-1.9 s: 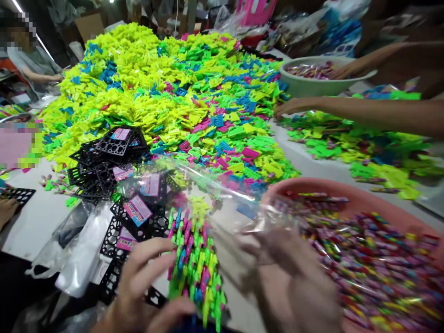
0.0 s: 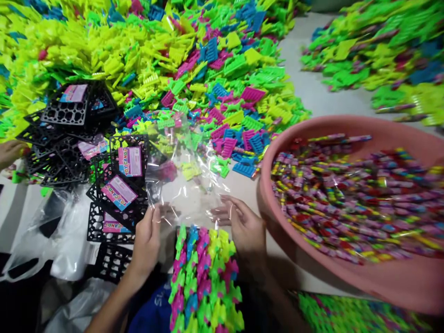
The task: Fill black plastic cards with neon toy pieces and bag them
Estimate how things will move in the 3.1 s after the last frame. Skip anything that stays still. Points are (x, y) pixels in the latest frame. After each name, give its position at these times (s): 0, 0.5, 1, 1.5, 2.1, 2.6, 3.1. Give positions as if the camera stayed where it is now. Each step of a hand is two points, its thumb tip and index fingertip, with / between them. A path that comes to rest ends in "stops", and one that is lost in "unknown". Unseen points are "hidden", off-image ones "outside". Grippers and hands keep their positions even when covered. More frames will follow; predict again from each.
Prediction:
clear plastic bag: (186, 180) (192, 187) (199, 189) (202, 201) (203, 201) (208, 196) (209, 199)
black card filled with neon toys: (205, 282) (205, 282) (205, 282) (219, 294) (208, 287) (209, 276) (209, 278)
left hand: (160, 210)/(168, 206) (171, 229)/(176, 221) (167, 220)/(168, 213) (173, 237)/(167, 221) (170, 235)/(179, 229) (174, 230)/(182, 220) (174, 230)/(181, 229)
right hand: (227, 200)/(219, 199) (222, 225)/(221, 234) (236, 219)/(230, 220) (236, 240)/(224, 239) (235, 239)/(222, 233) (234, 229)/(234, 230) (236, 235)/(236, 236)

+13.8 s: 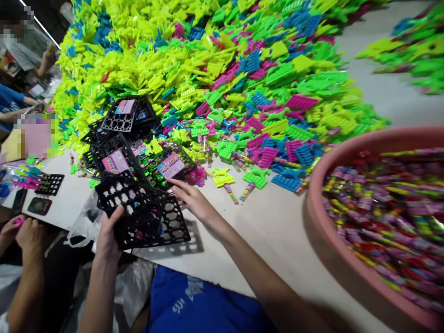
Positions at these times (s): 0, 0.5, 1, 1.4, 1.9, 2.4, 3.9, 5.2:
black perforated plastic card: (125, 199) (91, 105) (104, 170) stops
black plastic card with pink label: (149, 220) (115, 124) (133, 121) (133, 121) (157, 129) (163, 132) (138, 145) (146, 146)
black plastic card with honeycomb holes: (170, 168) (232, 219) (224, 244) (224, 244) (224, 244) (226, 230) stops
yellow horse toy on candy tube: (223, 179) (223, 179) (223, 179) (240, 191) (236, 248) (233, 222) (231, 224) (212, 234)
left hand: (121, 205)/(116, 201) (93, 104)/(98, 106) (95, 122)/(80, 116) (167, 188)/(162, 184) (163, 167)/(147, 146) (173, 166)/(161, 139) (129, 138)/(121, 121) (179, 225)/(181, 223)
right hand: (171, 187)/(165, 180) (239, 246)/(227, 248) (229, 206)/(229, 193) (244, 204)/(246, 187) (220, 246)/(219, 235) (217, 227)/(216, 222) (218, 231)/(217, 224) (202, 232)/(194, 224)

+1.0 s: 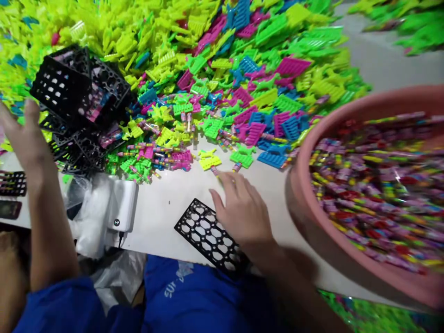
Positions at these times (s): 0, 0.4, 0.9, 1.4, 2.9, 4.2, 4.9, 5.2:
black plastic card with pink label: (97, 97) (97, 97) (130, 108) (137, 110) (111, 129) (116, 128) stops
black plastic card with honeycomb holes: (212, 237) (212, 237) (212, 237) (212, 215) stops
yellow horse toy on candy tube: (209, 160) (226, 173) (223, 232) (219, 205) (217, 207) (199, 221) (189, 236) (179, 229)
green horse toy on candy tube: hidden hidden hidden hidden hidden (168, 191) (171, 191) (154, 190)
left hand: (38, 100)/(17, 92) (149, 177)/(144, 172) (141, 154)/(120, 129) (152, 151)/(135, 119) (95, 121)/(80, 98) (165, 215)/(167, 212) (168, 214)/(168, 210) (151, 211)/(150, 204)
right hand: (215, 189)/(214, 175) (230, 186)/(232, 168) (207, 231)/(206, 220) (204, 211)/(203, 206) (204, 216)/(203, 208) (188, 219)/(180, 212) (187, 225)/(174, 220) (181, 219)/(173, 221)

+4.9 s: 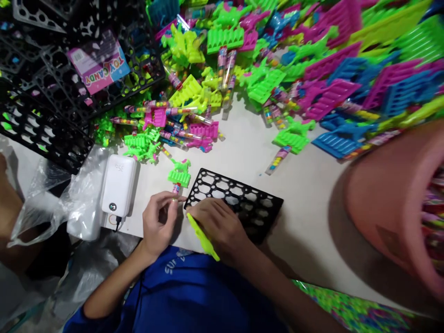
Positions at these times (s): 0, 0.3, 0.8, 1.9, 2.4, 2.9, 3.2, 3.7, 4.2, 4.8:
black plastic card with honeycomb holes: (234, 204) (234, 204) (234, 204) (222, 193) (221, 191) (222, 191) (222, 191) (224, 189) (225, 202) (225, 201)
yellow horse toy on candy tube: (202, 236) (188, 223) (200, 267) (172, 213) (181, 213) (179, 216) (180, 214) (178, 213) (176, 213) (175, 211)
green horse toy on candy tube: (180, 174) (158, 173) (287, 305) (233, 184) (227, 215) (222, 218) (197, 221) (195, 218) (191, 218) (190, 216)
pink horse toy on candy tube: (204, 134) (204, 134) (204, 134) (204, 134) (204, 134) (204, 134) (204, 134) (204, 134) (204, 134) (259, 84)
left hand: (174, 203)/(174, 197) (154, 201)/(151, 189) (191, 302)/(196, 285) (176, 207)/(185, 204) (178, 207)/(187, 202) (177, 208)/(186, 199) stops
right hand: (197, 218)/(182, 213) (190, 210)/(180, 211) outside/(211, 281) (232, 193)/(220, 181) (202, 208)/(196, 208) (202, 210)/(192, 211) (198, 212)/(185, 210) (209, 189)/(186, 193) (218, 127)/(195, 109) (281, 130)/(280, 81)

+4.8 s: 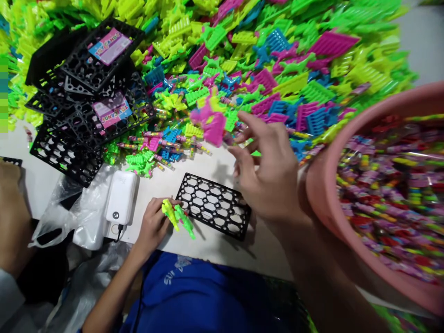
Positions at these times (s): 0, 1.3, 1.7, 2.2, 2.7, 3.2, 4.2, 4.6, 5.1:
black plastic card with honeycomb holes: (212, 206) (216, 204) (220, 200) (218, 199) (218, 199) (220, 203) (223, 208) (213, 203) (210, 199)
yellow horse toy on candy tube: (170, 214) (175, 219) (178, 221) (184, 221) (185, 221) (183, 220) (173, 217) (162, 211) (161, 210)
green horse toy on candy tube: (184, 220) (190, 227) (193, 229) (199, 230) (199, 231) (196, 227) hidden hidden hidden
pink horse toy on candy tube: (210, 123) (250, 195) (238, 218) (212, 236) (213, 237) (210, 237) (213, 252) (199, 243) (198, 242)
yellow horse toy on candy tube: hidden hidden hidden hidden hidden hidden (233, 192) (277, 221) (237, 226)
left hand: (172, 214)/(182, 204) (176, 218)/(186, 209) (177, 217)/(187, 209) (180, 219)/(188, 210) (176, 218)/(190, 209) (175, 217)/(190, 208) (222, 288)/(220, 243) (208, 253)/(198, 230) (208, 250)/(196, 229)
right hand: (230, 148)/(223, 121) (251, 221)/(244, 222) (215, 218)/(210, 216) (216, 230)/(200, 208) (216, 232)/(202, 208) (219, 233)/(197, 211) (277, 161)/(260, 153) (240, 242)/(230, 237) (210, 219)/(204, 217)

